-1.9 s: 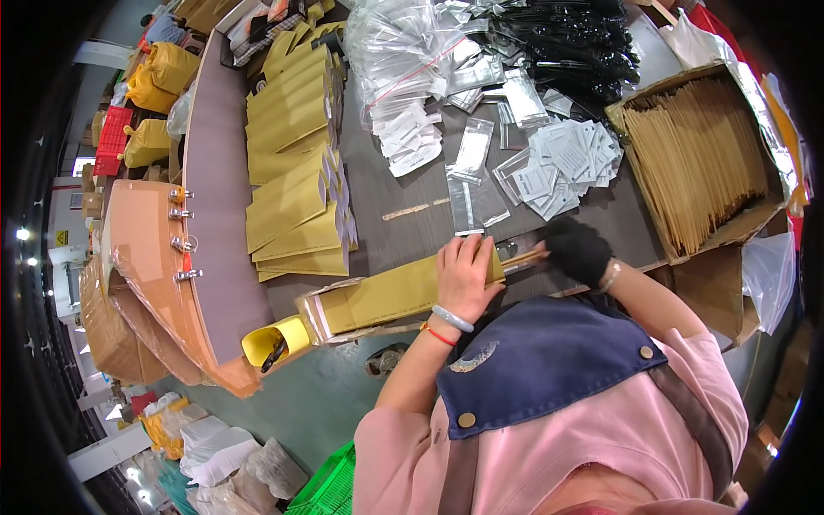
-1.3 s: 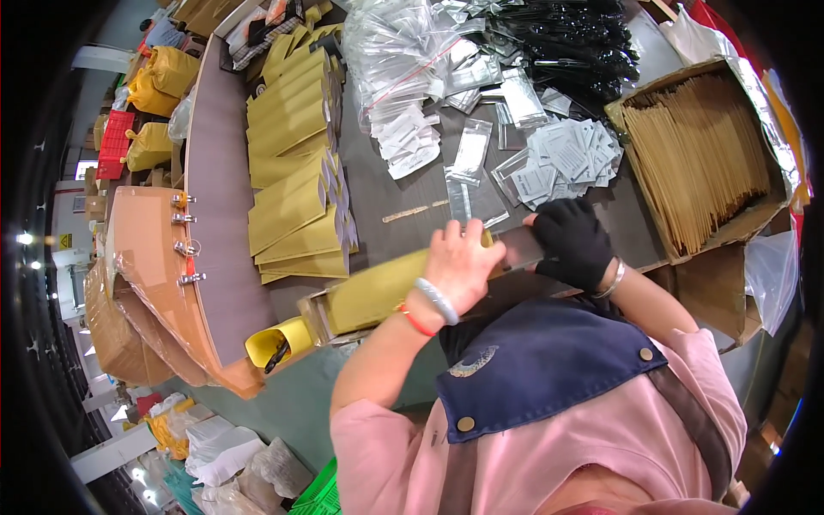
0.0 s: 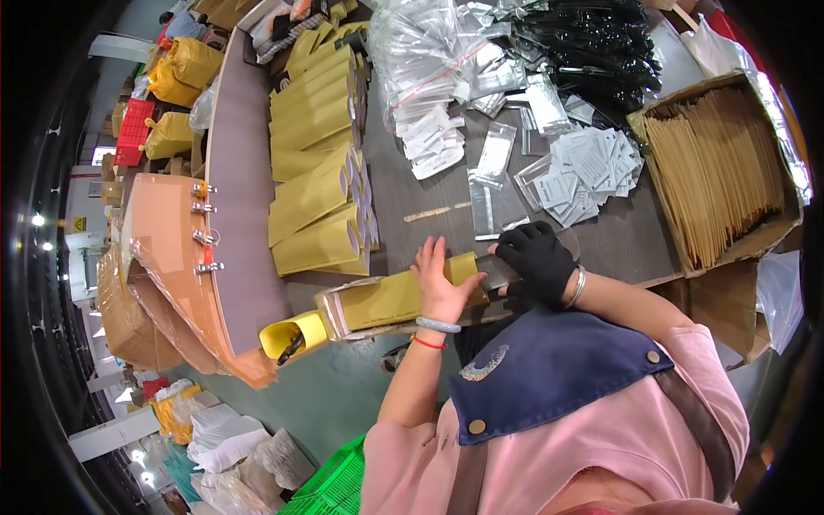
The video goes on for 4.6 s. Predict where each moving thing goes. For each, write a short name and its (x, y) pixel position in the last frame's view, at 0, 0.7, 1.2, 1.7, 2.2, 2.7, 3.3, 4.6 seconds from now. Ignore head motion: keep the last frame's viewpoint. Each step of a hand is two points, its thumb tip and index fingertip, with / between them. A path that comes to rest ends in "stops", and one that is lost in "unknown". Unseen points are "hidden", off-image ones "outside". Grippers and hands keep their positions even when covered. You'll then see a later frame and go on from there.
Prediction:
long metal scoop: (500, 270) (531, 262) (531, 262) (531, 262) (531, 262) (531, 262) (531, 262) (546, 258)
yellow paper sleeve: (399, 295) (390, 298) (390, 298) (390, 298) (390, 298) (403, 294) (415, 292) (298, 167)
pair of wooden chopsticks: hidden hidden hidden (634, 125) (700, 114) (536, 225) (530, 265) hidden
wrapped black plastic spoon: hidden hidden hidden hidden (648, 130) (525, 255) (520, 253) hidden
clear packet with white toothpick sachet: (496, 152) (496, 152) (501, 172) (530, 263) (525, 269) (525, 269) hidden hidden
square white sachet: hidden hidden hidden hidden (532, 218) (511, 274) hidden hidden
left hand: (479, 276)/(441, 240) (475, 174)/(464, 175) (494, 190)/(481, 181) (532, 243)/(533, 213) (517, 216)/(515, 207) (500, 304)/(507, 279) (505, 289)/(501, 246) (370, 167)/(319, 132)
right hand: (510, 290)/(502, 251) (722, 192)/(731, 183) (716, 191)/(723, 180) (668, 164)/(670, 144) (686, 151)/(684, 151) (569, 248)/(566, 234) (551, 261)/(552, 255) (565, 279)/(575, 240)

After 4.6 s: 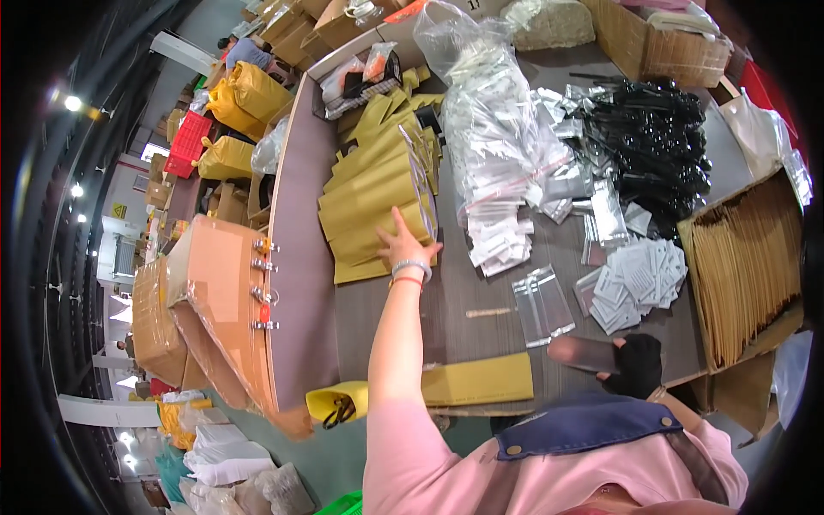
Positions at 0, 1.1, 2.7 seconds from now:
long metal scoop: (590, 354) (588, 360) (573, 360)
yellow paper sleeve: (367, 238) (388, 277) (388, 277)
yellow paper sleeve: (461, 382) (450, 382) (437, 383)
left hand: (437, 249)/(391, 206) (531, 372)/(491, 341) (536, 314)/(524, 292)
right hand: (604, 377)/(619, 343) (606, 383)/(611, 346) (744, 262)/(750, 247)

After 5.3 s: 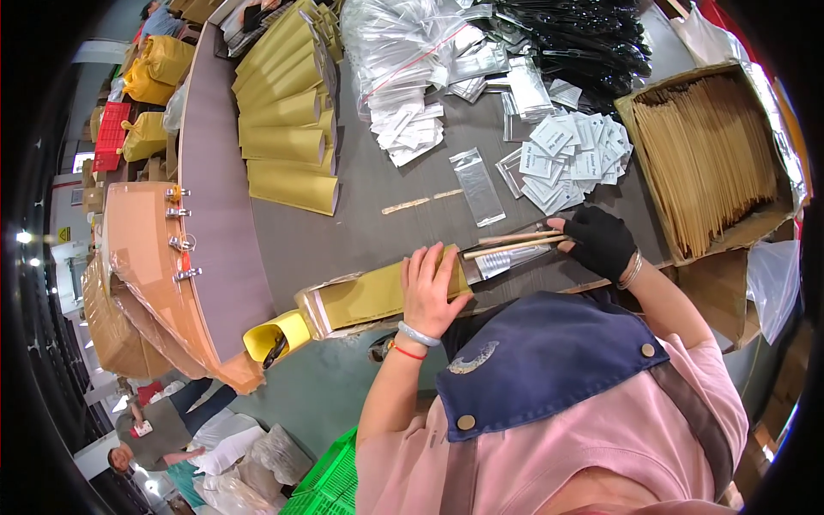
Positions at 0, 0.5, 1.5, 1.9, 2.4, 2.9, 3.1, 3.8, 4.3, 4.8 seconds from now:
long metal scoop: (515, 254) (515, 254) (529, 239) (491, 255) (517, 246) stops
yellow paper sleeve: (384, 291) (408, 284) (307, 214) stops
pair of wooden chopsticks: (518, 242) (509, 260) hidden hidden hidden hidden hidden hidden hidden hidden
pair of wooden chopsticks: hidden hidden hidden hidden hidden hidden hidden (620, 47) (593, 53) (569, 201)
clear packet with white toothpick sachet: hidden hidden hidden hidden (400, 121) (477, 172) (470, 174) (525, 243) stops
square white sachet: hidden hidden hidden hidden hidden hidden hidden hidden (550, 137) (500, 250)
left hand: (468, 294)/(453, 251) (495, 279)/(486, 238) (457, 262)/(412, 232) (463, 263)/(418, 230) (401, 138)/(387, 130) (480, 191)/(450, 172) (472, 197)/(446, 172) (526, 221)/(525, 187) (546, 161)/(528, 127) (495, 289)/(503, 260)
right hand: (564, 244)/(557, 221) (529, 258)/(520, 248) (556, 259)/(556, 215) (508, 278)/(500, 235) (672, 174)/(681, 154) (709, 174)/(714, 170) (707, 176)/(711, 166) (654, 88)/(656, 70) (620, 65)/(622, 44) (585, 223)/(581, 199)

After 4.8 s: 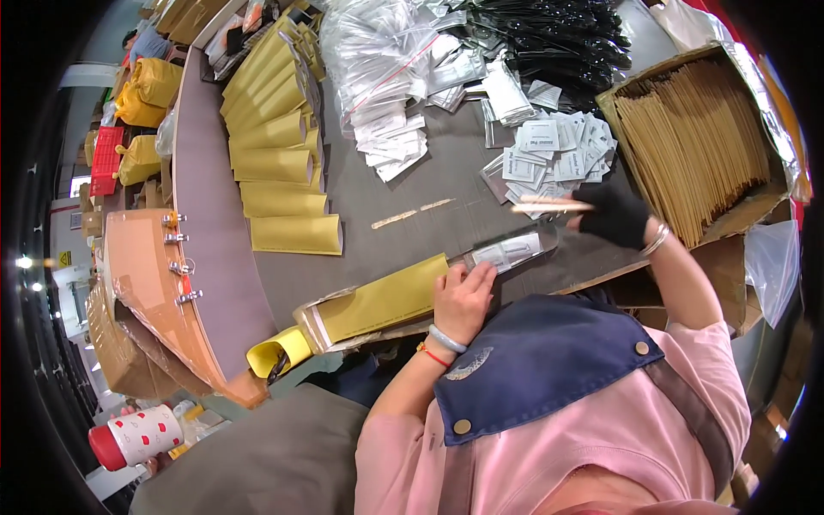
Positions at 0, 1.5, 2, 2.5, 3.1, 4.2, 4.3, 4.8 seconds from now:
long metal scoop: (511, 251) (510, 247) (520, 248) (489, 265) (504, 259) stops
yellow paper sleeve: (384, 299) (373, 280) (292, 232) stops
yellow paper sleeve: hidden (349, 327) (374, 304) (372, 304) (402, 299) stops
bunch of clear plastic packets: hidden hidden hidden hidden hidden (441, 143) (444, 194) (441, 191)
left hand: (487, 296)/(492, 267) (448, 271)/(462, 257) (459, 272)/(410, 242) (460, 274)/(412, 240) (394, 175)/(389, 164) (438, 151)/(433, 152) (430, 184)/(424, 182) (449, 213)/(432, 193)
right hand: (572, 225)/(566, 202) (531, 267)/(530, 227) (543, 267)/(541, 223) (502, 287)/(496, 245) (605, 195)/(611, 169) (658, 190)/(670, 170) (688, 174)/(701, 158) (700, 158)/(707, 148)

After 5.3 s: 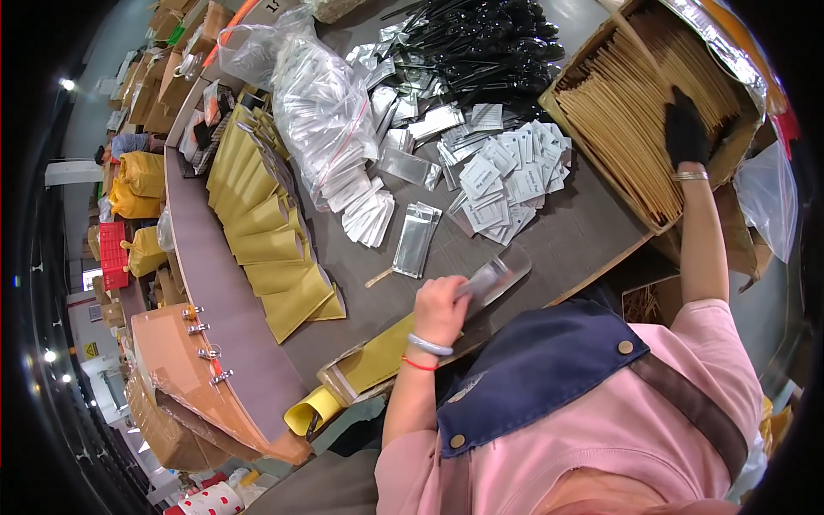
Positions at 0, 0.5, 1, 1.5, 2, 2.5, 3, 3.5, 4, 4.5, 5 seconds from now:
long metal scoop: (494, 279) (494, 279) (494, 279) (494, 279) (494, 279) (494, 279) (494, 281) (500, 265) (481, 301) (488, 290) (488, 290)
yellow paper sleeve: (384, 354) (384, 354) (378, 355) (386, 353) (383, 357) (401, 345) (413, 335) (310, 323) stops
yellow paper sleeve: hidden hidden hidden hidden hidden hidden hidden (413, 338) (384, 356) stops
pair of wooden chopsticks: (637, 46) (488, 60) (522, 139) (480, 244) (488, 277) (486, 293) hidden hidden hidden hidden hidden
wrapped black plastic spoon: hidden hidden (490, 234) (487, 277) (490, 284) (478, 285) hidden hidden hidden hidden hidden
clear packet with white toothpick sachet: (483, 281) (486, 285) (490, 280) (495, 289) (492, 297) hidden hidden hidden hidden hidden hidden
square white sachet: (479, 176) (481, 173) (469, 298) hidden hidden hidden hidden hidden hidden hidden hidden
left hand: (465, 289)/(460, 276) (486, 194)/(460, 167) (471, 314)/(454, 287) (482, 323)/(480, 301) (472, 326)/(455, 299) (485, 318)/(464, 283) (481, 305)/(483, 274) (410, 311)/(381, 295) (453, 310)/(404, 296) (370, 223)/(355, 213) (359, 240)/(357, 239)
right hand: (666, 100)/(665, 84) (539, 72)/(538, 59) (549, 196)/(549, 204) (519, 257)/(528, 254) (541, 256)/(521, 247) (507, 290)/(487, 283) (510, 295)/(494, 261) (539, 274)/(522, 235) (507, 311)/(491, 274) (558, 210)/(553, 179) (668, 130)/(674, 119)

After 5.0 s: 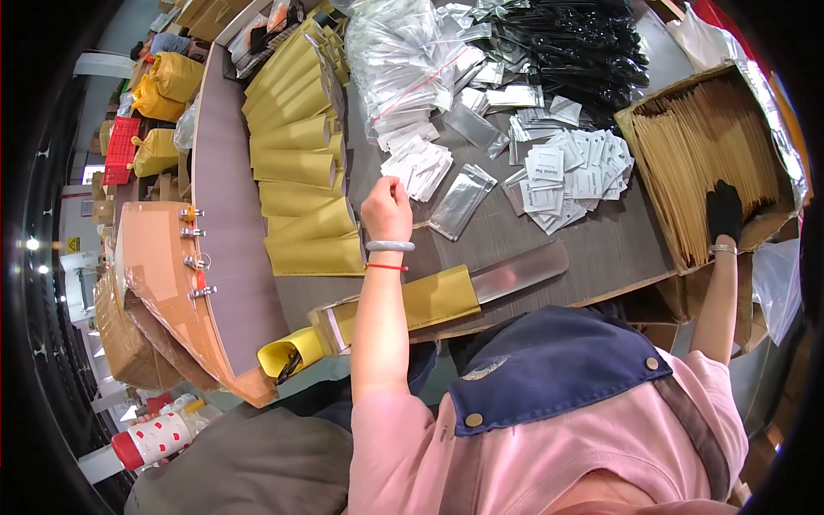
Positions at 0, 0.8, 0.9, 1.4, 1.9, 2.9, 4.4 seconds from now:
pair of wooden chopsticks: hidden (731, 145) (733, 138) (724, 130) (651, 166) (592, 178) (587, 181)
left hand: (396, 184)/(394, 182) (459, 213)/(445, 199) (456, 209)/(444, 197) (468, 222)/(453, 199) (477, 225)/(462, 201) stops
right hand: (710, 187)/(718, 180) (713, 179)/(714, 176) (718, 174)/(721, 169) (709, 170)/(719, 165) (643, 190)/(643, 194) (597, 209)/(598, 208) (595, 213)/(597, 212)

